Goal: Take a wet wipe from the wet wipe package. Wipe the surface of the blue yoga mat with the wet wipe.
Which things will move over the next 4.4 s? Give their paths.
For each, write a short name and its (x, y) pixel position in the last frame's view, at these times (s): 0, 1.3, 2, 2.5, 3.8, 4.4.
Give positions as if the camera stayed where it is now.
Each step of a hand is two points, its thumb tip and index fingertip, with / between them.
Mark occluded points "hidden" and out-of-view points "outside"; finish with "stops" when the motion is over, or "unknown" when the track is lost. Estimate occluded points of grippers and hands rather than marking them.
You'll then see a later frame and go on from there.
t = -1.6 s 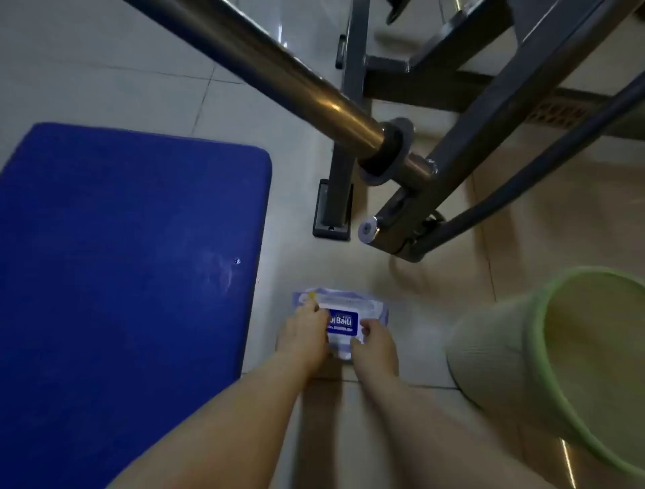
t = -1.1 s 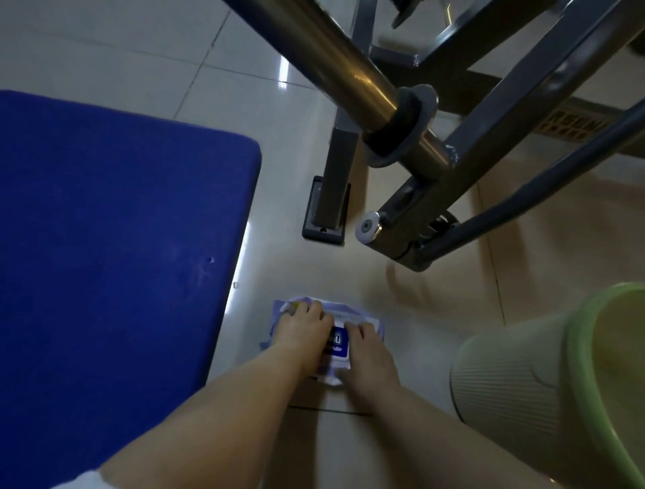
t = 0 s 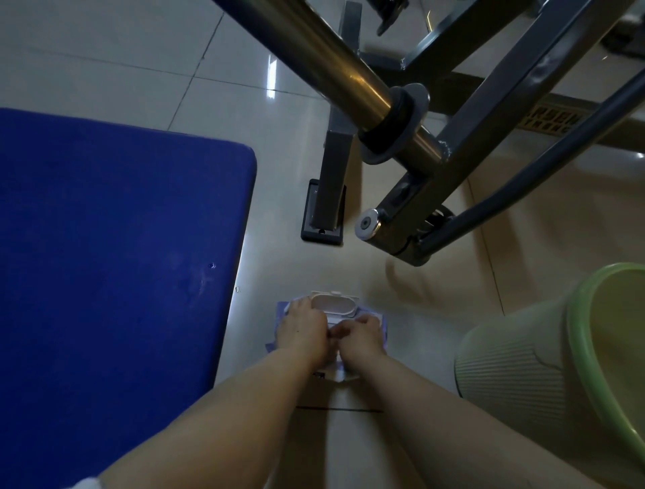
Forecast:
white wet wipe: hidden hidden hidden (374, 284) (34, 451) hidden
left hand: (334, 330)/(317, 310) (308, 323)/(312, 322) (311, 326)/(324, 319) (316, 318)/(309, 313) (39, 461)/(83, 456) unknown
right hand: (329, 335)/(343, 329) (322, 335)/(327, 328) (323, 333)/(326, 323) (390, 261)/(378, 279) (17, 435)/(8, 429) unknown

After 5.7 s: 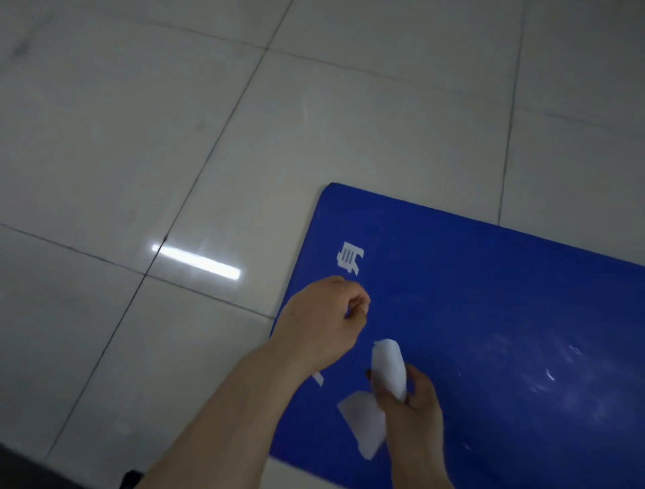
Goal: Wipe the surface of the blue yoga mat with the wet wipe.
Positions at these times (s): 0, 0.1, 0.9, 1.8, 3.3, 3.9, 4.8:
white wet wipe: (377, 396) (354, 352) (385, 275) (352, 204) (395, 218) (380, 213) (403, 212)
left hand: (364, 301)/(369, 302) (358, 277)/(361, 282) (359, 254)/(351, 262) (326, 252)/(330, 246) stops
right hand: (374, 373)/(394, 365) (360, 334)/(361, 331) (388, 272)/(384, 271) (342, 208)/(335, 183) (383, 209)/(393, 194) (369, 212)/(369, 192) (409, 222)/(404, 200)

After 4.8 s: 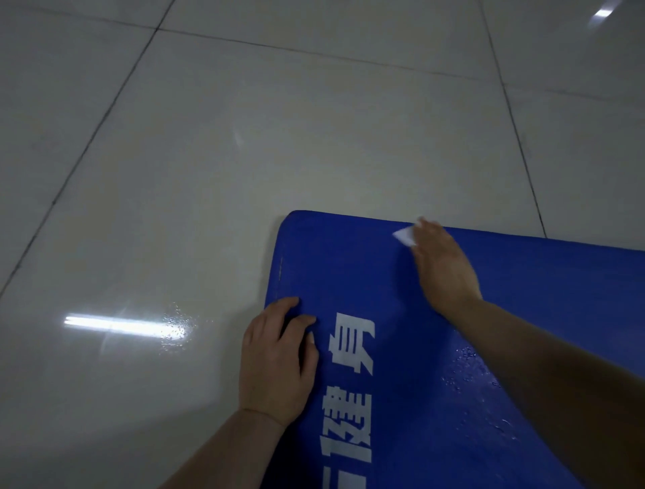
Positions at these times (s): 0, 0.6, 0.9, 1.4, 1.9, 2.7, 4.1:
white wet wipe: (414, 239) (328, 252) (431, 251) (296, 256) (428, 273) (328, 290) (449, 311)
left hand: (308, 336)/(309, 322) (307, 337)/(308, 323) (307, 336)/(309, 323) (305, 335)/(305, 321) (303, 340)/(305, 325) (303, 375)/(308, 360) (292, 408)/(293, 395)
right hand: (428, 254)/(412, 220) (314, 259)/(300, 228) (445, 271)/(436, 234) (296, 269)/(292, 238) (425, 286)/(432, 261) (337, 313)/(329, 271) (447, 323)/(452, 299)

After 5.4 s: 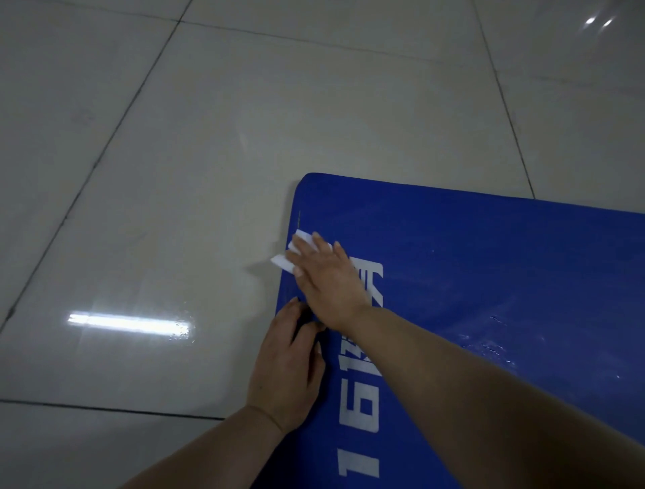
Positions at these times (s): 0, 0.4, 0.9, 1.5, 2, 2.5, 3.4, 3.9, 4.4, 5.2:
white wet wipe: (299, 254) (359, 257) (367, 265) (471, 301) (299, 308) (460, 317) (421, 318) (312, 354) (426, 341) (429, 355)
left hand: (316, 345)/(321, 320) (314, 348)/(319, 329) (312, 349)/(317, 328) (304, 379)/(312, 359) (306, 378)/(319, 351) (310, 394)/(315, 378) (295, 426)/(313, 406) (289, 442)/(304, 428) (296, 442)/(308, 428) (300, 434)/(308, 422)
right hand: (298, 265)/(286, 245) (365, 280)/(360, 243) (368, 294)/(372, 254) (471, 317)/(477, 288) (301, 333)/(289, 296) (458, 335)/(462, 307) (423, 340)/(420, 309) (329, 381)/(309, 340) (418, 362)/(419, 328) (451, 394)/(433, 349)

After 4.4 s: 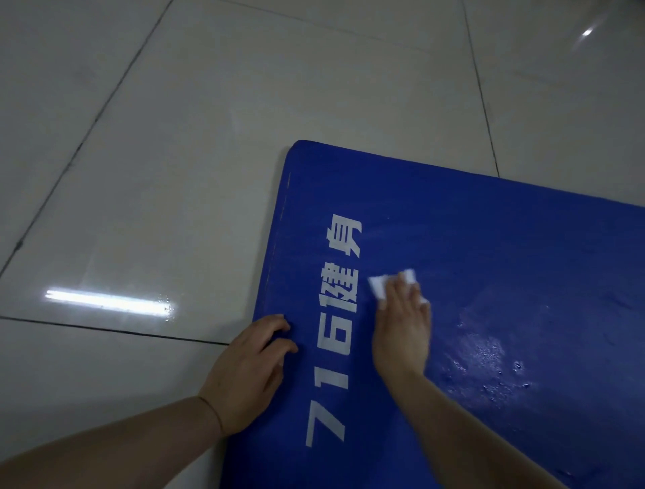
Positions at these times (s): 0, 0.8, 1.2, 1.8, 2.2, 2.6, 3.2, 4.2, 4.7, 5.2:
white wet wipe: (395, 286) (398, 302) (420, 287) (355, 310) (338, 314) (314, 361) (267, 390) (290, 391) (277, 419) (295, 423)
left hand: (279, 356)/(289, 350) (283, 347)/(290, 346) (279, 356)/(289, 348) (271, 364)/(280, 357) (280, 337)/(288, 325) (269, 325)/(277, 311) (247, 297)/(257, 286) (277, 326)/(282, 302) (275, 327)/(281, 304) (275, 336)/(281, 304)
right hand: (387, 303)/(390, 277) (414, 335)/(401, 297) (417, 296)/(416, 279) (369, 334)/(353, 301) (334, 340)/(327, 301) (325, 403)/(299, 361) (249, 448)/(235, 395) (267, 433)/(274, 379) (294, 454)/(274, 406) (284, 475)/(283, 422)

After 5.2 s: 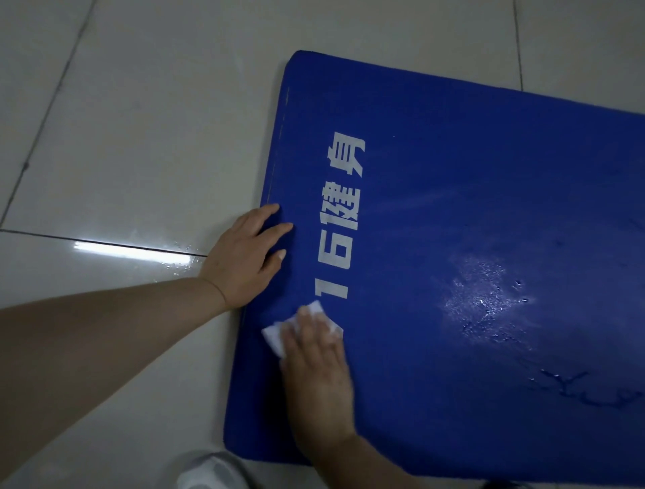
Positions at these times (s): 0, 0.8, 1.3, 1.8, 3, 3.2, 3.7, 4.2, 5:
white wet wipe: (299, 329) (329, 357) (328, 359) (329, 348) (271, 402) (257, 393) (326, 434) (304, 443) (432, 200)
left hand: (278, 251)/(283, 223) (298, 249)/(299, 227) (297, 252)/(299, 228) (296, 251)/(298, 226) (299, 297)/(306, 261) (298, 307)/(305, 270) (294, 320)/(302, 283) (294, 314)/(306, 287) (354, 191)/(354, 165)
right hand: (289, 369)/(288, 328) (337, 387)/(319, 348) (339, 395)/(318, 350) (341, 373)/(329, 334) (261, 446)/(249, 401) (237, 438)/(216, 404) (345, 470)/(310, 441) (327, 471)/(291, 464) (457, 186)/(434, 177)

